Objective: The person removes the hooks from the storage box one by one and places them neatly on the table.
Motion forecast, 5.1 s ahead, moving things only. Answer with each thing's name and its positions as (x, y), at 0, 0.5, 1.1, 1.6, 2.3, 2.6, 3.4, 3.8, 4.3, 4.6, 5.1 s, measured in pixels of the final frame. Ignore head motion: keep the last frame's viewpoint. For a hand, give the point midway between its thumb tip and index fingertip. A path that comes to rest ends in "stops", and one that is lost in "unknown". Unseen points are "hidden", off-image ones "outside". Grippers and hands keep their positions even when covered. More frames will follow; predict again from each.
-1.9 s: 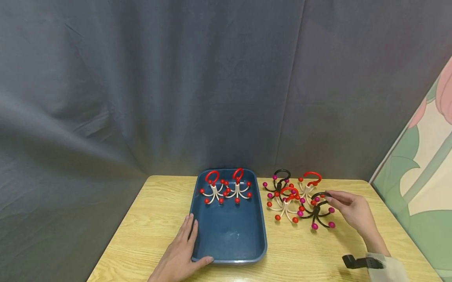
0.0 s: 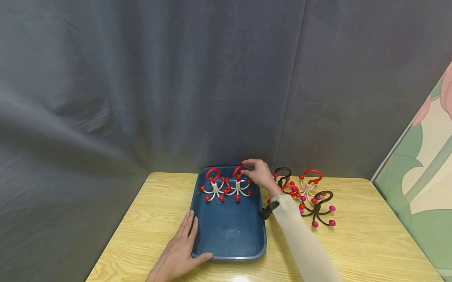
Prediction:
white and red multi-prong hook: (238, 185) (237, 185) (238, 185) (238, 186) (238, 186) (239, 182) (250, 183) (270, 196) (286, 214) (289, 222) (290, 227)
right hand: (247, 167) (246, 169) (247, 172) (246, 174) (246, 173) (247, 170) (262, 170) (283, 183) (300, 200) (302, 206) (302, 212)

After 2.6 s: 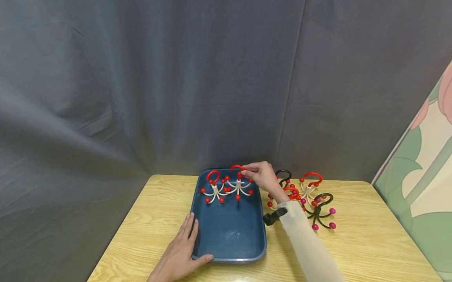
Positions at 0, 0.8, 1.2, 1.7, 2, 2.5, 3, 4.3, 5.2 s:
white and red multi-prong hook: (239, 184) (250, 185) (270, 197) (286, 215) (289, 223) (290, 229) stops
right hand: (247, 172) (262, 172) (283, 185) (299, 202) (302, 208) (302, 214) (301, 215) (293, 202) (242, 176)

